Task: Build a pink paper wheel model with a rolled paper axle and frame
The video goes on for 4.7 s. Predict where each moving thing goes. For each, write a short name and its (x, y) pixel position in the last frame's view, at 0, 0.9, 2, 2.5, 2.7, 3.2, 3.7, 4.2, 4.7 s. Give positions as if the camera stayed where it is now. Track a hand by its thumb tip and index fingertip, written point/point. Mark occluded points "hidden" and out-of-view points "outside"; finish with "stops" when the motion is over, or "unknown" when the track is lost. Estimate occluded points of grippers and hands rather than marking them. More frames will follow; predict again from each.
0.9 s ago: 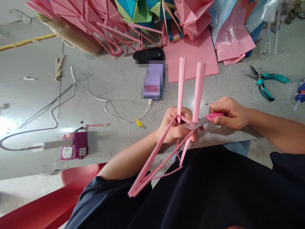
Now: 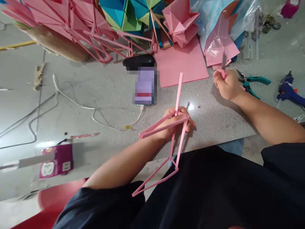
pink rolled paper frame: (173, 139) (175, 135) (175, 135) (179, 136) (181, 131) (181, 131) (182, 137) (182, 142) (179, 145)
pink-handled knife: (224, 69) (241, 55) (257, 48) (247, 51) (242, 53) (203, 104) (196, 113) (197, 115) (199, 114)
pink paper tube offcut: (219, 70) (234, 66) (240, 62) hidden hidden hidden hidden hidden hidden
left hand: (190, 112)/(186, 123) (186, 103)/(180, 116) (188, 104)/(181, 116) (187, 110)/(186, 115) (185, 110)/(186, 117) (185, 106)/(189, 117) (191, 116)/(191, 122) (190, 117)/(189, 126) (186, 119)/(187, 127)
right hand: (206, 70)/(215, 85) (229, 63)/(236, 70) (239, 67)/(251, 65) unknown

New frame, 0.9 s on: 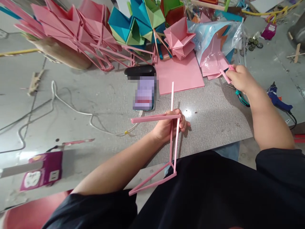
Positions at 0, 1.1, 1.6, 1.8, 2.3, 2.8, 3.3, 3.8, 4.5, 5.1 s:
pink rolled paper frame: (173, 140) (172, 140) (177, 140) (178, 136) (178, 135) (179, 140) (179, 146) (177, 148) (181, 149) (183, 152)
pink-handled knife: (231, 67) (244, 63) (235, 66) (230, 67) (199, 110) (192, 118) (193, 120) (195, 119) (193, 121) (191, 123)
pink paper tube offcut: (225, 76) (231, 73) hidden hidden hidden hidden hidden hidden hidden hidden
left hand: (183, 109)/(177, 122) (185, 110)/(178, 122) (184, 116)/(183, 120) (183, 115)/(183, 122) (182, 112)/(186, 122) (188, 120)/(187, 126) (187, 122)/(186, 130) (183, 123)/(184, 132) (188, 121)/(184, 134) (187, 123)/(183, 137)
right hand: (221, 74)/(227, 80) (230, 78)/(240, 76) unknown

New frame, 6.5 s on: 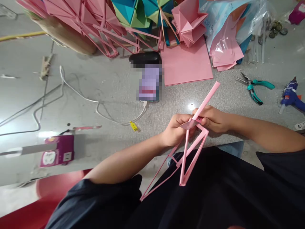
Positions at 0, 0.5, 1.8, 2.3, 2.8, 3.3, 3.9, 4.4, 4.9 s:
pink rolled paper frame: (187, 148) (185, 148) (183, 146) (182, 145) (181, 143) (180, 147) (174, 136) (174, 137) (183, 127)
pink-handled knife: (195, 122) (197, 119) (207, 112) (201, 109) (201, 103) (218, 87) (273, 42) (247, 42) (243, 54)
pink paper tube offcut: hidden hidden (205, 96) (207, 93) (208, 89) (215, 78) (261, 41) (240, 43) hidden
left hand: (198, 121)/(185, 135) (195, 119)/(185, 136) (198, 117)/(188, 133) (199, 115)/(187, 132) (200, 111)/(189, 130) (202, 117)/(190, 132) (193, 105)/(184, 123) (192, 103)/(184, 123) (188, 97)/(185, 105)
right hand: (201, 126)/(194, 128) (201, 125)/(196, 126) (199, 108)/(189, 101) (204, 100)/(190, 102) (203, 95)/(191, 97) (211, 82)/(202, 85) (248, 38)/(250, 54) (235, 47)/(234, 50) (233, 61)/(225, 65)

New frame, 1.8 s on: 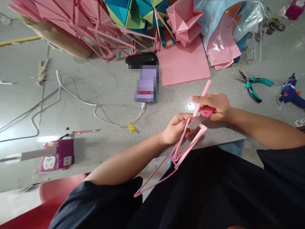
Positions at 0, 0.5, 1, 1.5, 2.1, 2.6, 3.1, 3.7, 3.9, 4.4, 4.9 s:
pink rolled paper frame: (182, 146) (180, 146) (180, 144) (178, 148) (173, 137) (172, 138) (182, 127) (188, 120) (191, 120) (191, 116) (191, 116)
pink-handled knife: (205, 112) (199, 109) (200, 103) (216, 86) (269, 38) (244, 39) (240, 52) (231, 67) (235, 68) (217, 73) (215, 72)
pink paper tube offcut: (203, 95) (205, 92) (206, 88) (212, 77) (258, 37) (237, 41) hidden hidden hidden hidden hidden
left hand: (195, 117)/(187, 134) (197, 115)/(186, 133) (198, 111)/(188, 130) (200, 117)/(189, 132) (190, 105)/(183, 123) (190, 103)/(182, 123) (186, 98)/(183, 105) (188, 100)/(181, 106) (190, 101)/(185, 104) unknown
right hand: (198, 108)/(187, 101) (202, 100)/(188, 102) (201, 94)/(190, 97) (208, 82)/(200, 84) (245, 35)/(247, 51) (232, 44)/(231, 48) (230, 59)/(222, 64) (225, 70)/(221, 86) (233, 70)/(220, 86) (212, 85)/(215, 78) (208, 87)/(211, 78)

